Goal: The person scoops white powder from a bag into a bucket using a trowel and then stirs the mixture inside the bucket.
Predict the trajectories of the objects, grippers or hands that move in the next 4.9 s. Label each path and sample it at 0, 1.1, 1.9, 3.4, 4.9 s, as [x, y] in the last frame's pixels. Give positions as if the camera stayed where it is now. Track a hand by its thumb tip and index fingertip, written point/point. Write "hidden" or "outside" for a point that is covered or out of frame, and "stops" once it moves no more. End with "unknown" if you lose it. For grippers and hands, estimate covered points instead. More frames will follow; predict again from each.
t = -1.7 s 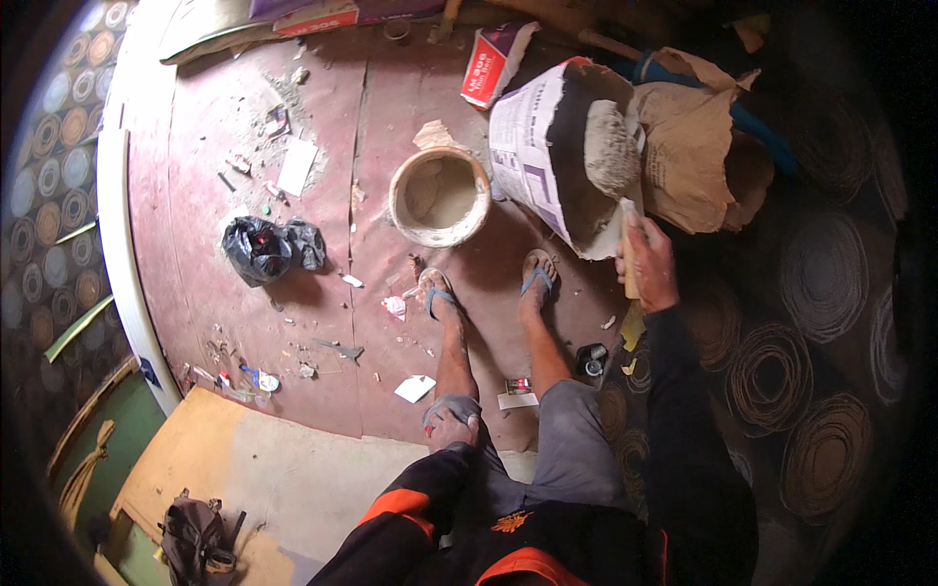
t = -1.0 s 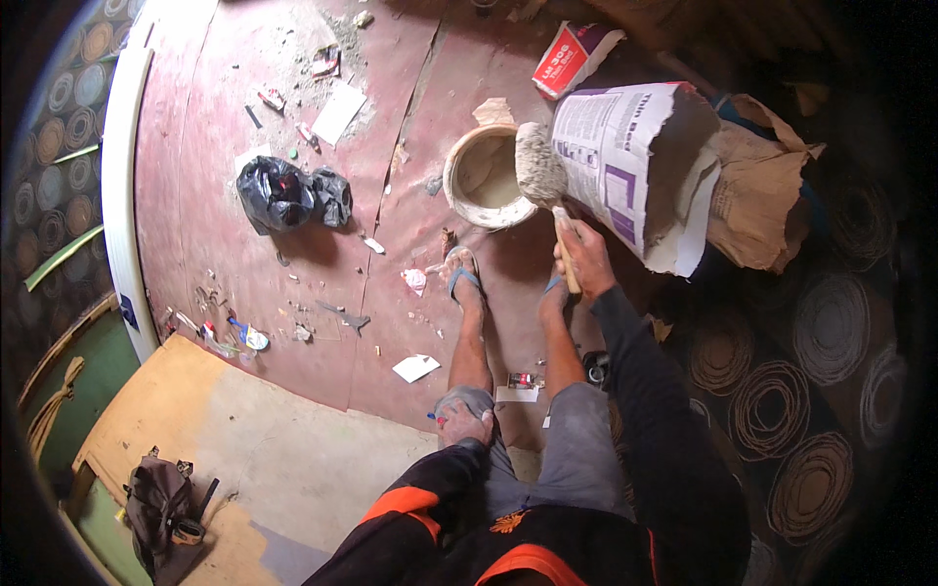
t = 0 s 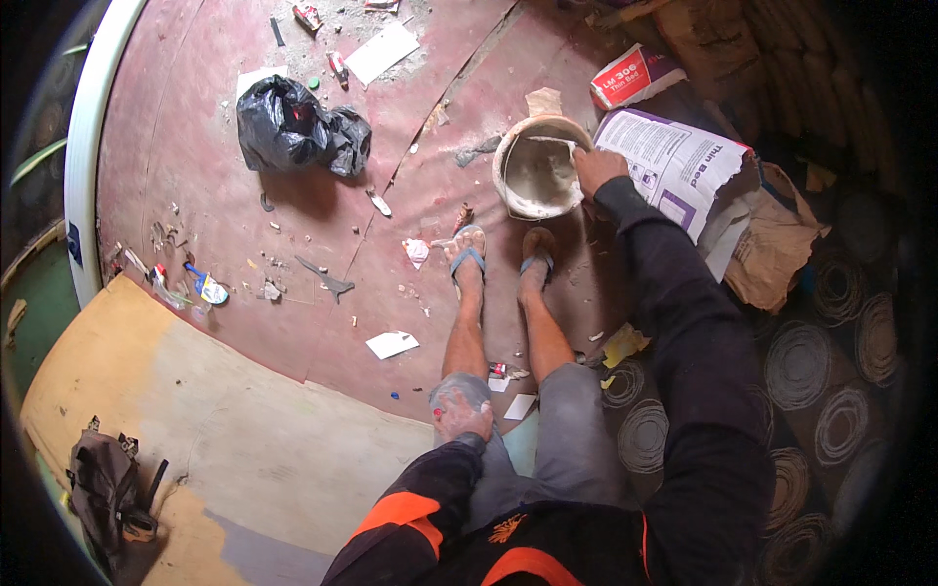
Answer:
wooden-handled metal trowel: [563, 149] [563, 153] [545, 168] [549, 191] [549, 175]
right hand: [582, 162]/[584, 161] [583, 175]/[585, 177] [549, 188]/[551, 189] [555, 192]/[548, 201] [556, 190]/[565, 190]

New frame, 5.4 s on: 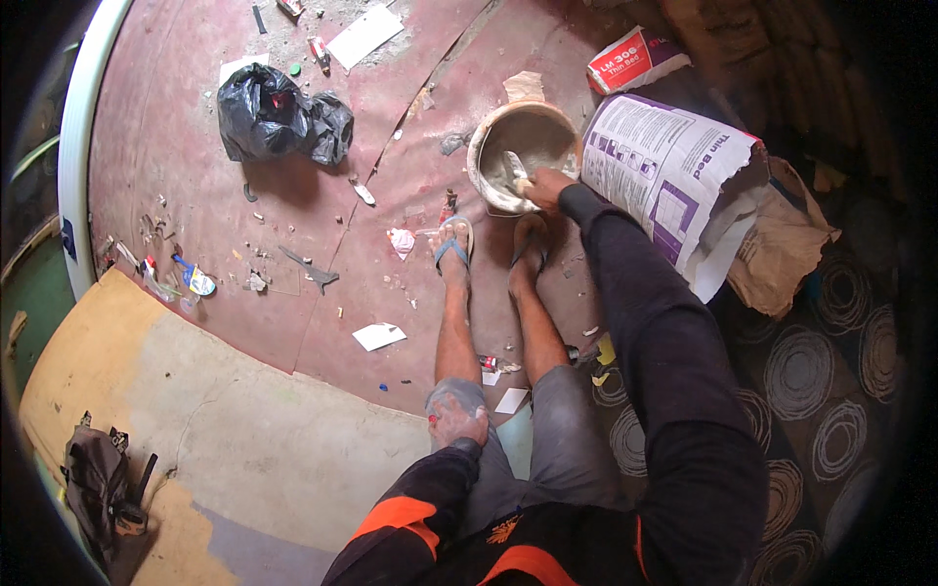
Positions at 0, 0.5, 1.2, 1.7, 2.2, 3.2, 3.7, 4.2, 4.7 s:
wooden-handled metal trowel: [517, 174] [517, 176] [530, 161] [519, 166] [549, 166] [531, 132] [531, 179] [515, 165] [506, 162]
right hand: [523, 190]/[533, 187] [518, 192]/[527, 192] [530, 182]/[536, 181] [531, 177]/[542, 177] [548, 188]/[552, 190] [546, 152]/[548, 154] [523, 191]/[524, 200] [518, 181]/[512, 188] [501, 188]/[503, 192]

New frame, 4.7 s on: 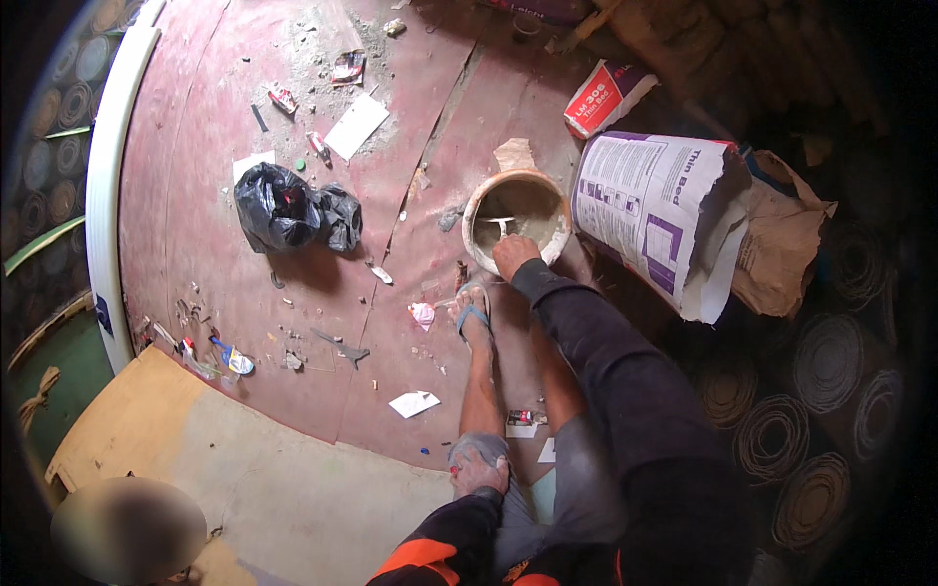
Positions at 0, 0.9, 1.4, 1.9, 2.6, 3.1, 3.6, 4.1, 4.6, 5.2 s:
wooden-handled metal trowel: [503, 227] [521, 212] [518, 242] [519, 224] [523, 213] [504, 242] [523, 215] [503, 237] [511, 218] [514, 264]
right hand: [502, 253]/[505, 256] [534, 230]/[535, 230] [521, 262]/[524, 260] [523, 250]/[526, 244] [527, 242]/[532, 235] [508, 257]/[511, 253] [523, 242]/[525, 236] [504, 254]/[507, 253] [516, 241]/[517, 239] [518, 283]/[522, 278]

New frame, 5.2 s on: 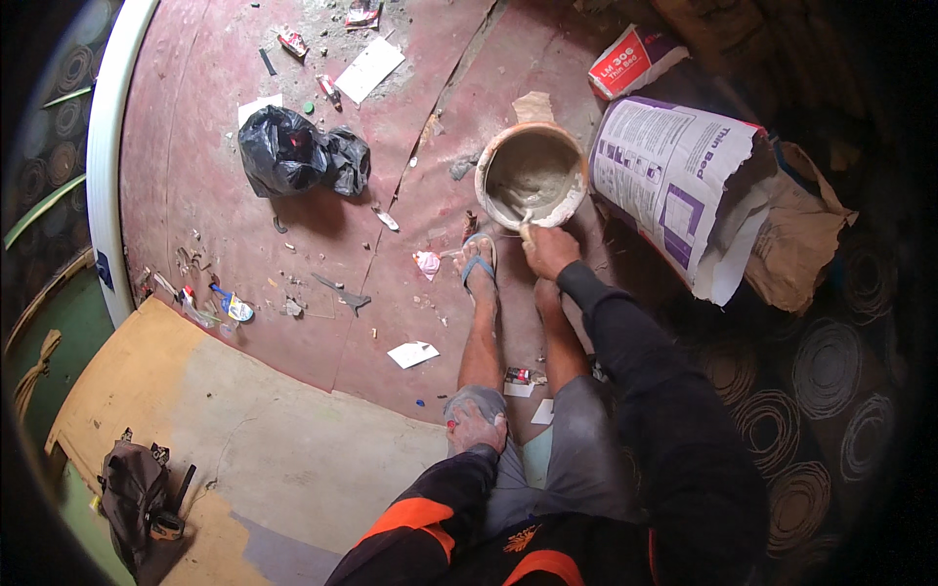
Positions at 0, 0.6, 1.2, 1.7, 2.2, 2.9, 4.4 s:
wooden-handled metal trowel: [526, 218] [519, 199] [520, 198] [517, 197] [517, 194] [567, 211] [708, 219]
right hand: [529, 239]/[534, 233] [519, 221]/[522, 218] [516, 215]/[524, 209] [516, 214]/[523, 211] [517, 207]/[520, 203] [570, 249]/[585, 233] [694, 246]/[705, 243]

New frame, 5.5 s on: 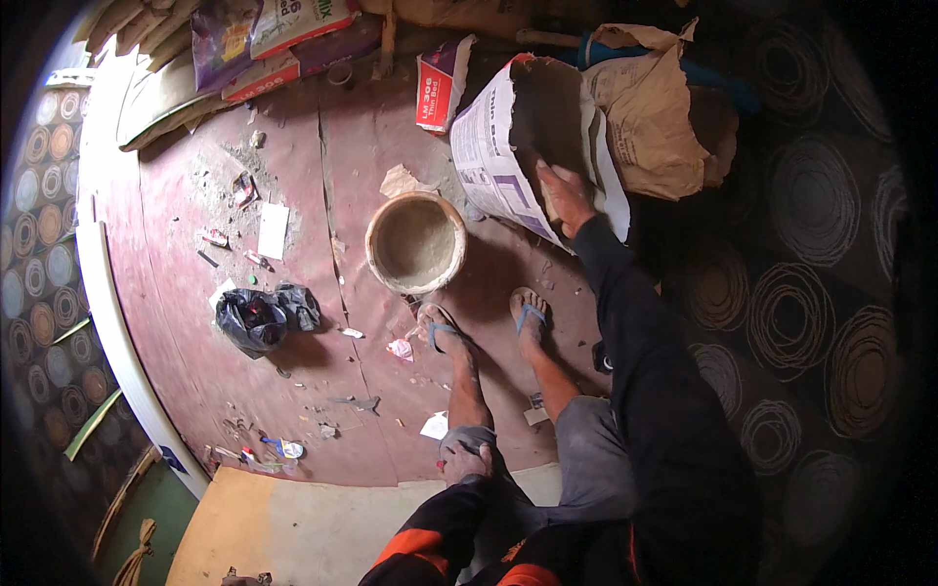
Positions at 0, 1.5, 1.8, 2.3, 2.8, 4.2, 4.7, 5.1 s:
wooden-handled metal trowel: [539, 167] [439, 254] [444, 252] [439, 248] [449, 253] hidden hidden [537, 172]
right hand: [540, 168]/[535, 181] [454, 265]/[460, 275] [454, 266]/[467, 271] [454, 267]/[464, 259] [476, 276]/[481, 263] [546, 180]/[544, 184] [532, 192]/[531, 187] [534, 182]/[531, 180]

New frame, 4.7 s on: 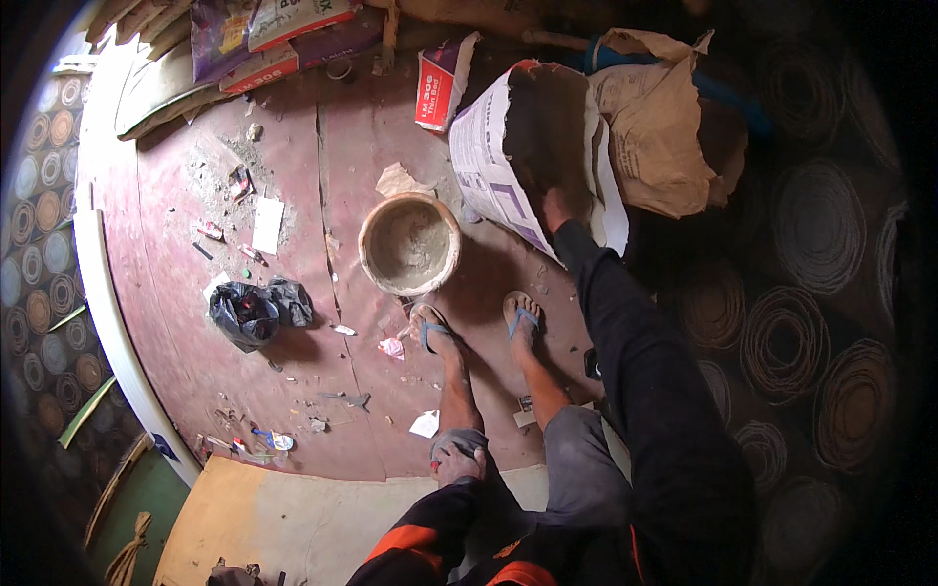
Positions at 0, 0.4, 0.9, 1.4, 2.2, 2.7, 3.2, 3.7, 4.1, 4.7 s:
wooden-handled metal trowel: hidden [536, 179] [574, 191] [520, 240] [428, 240] [418, 261] [424, 254] [420, 252] [420, 242] [422, 253]
left hand: [479, 451]/[445, 444] [478, 450]/[446, 443] [481, 452]/[447, 444] [481, 450]/[449, 448] [481, 451]/[454, 448] stops
right hand: [531, 195]/[530, 191] [531, 189]/[529, 186] [591, 224]/[583, 233] [556, 290]/[544, 274] [449, 268]/[453, 252] [430, 278]/[437, 265] [432, 267]/[441, 258] stops

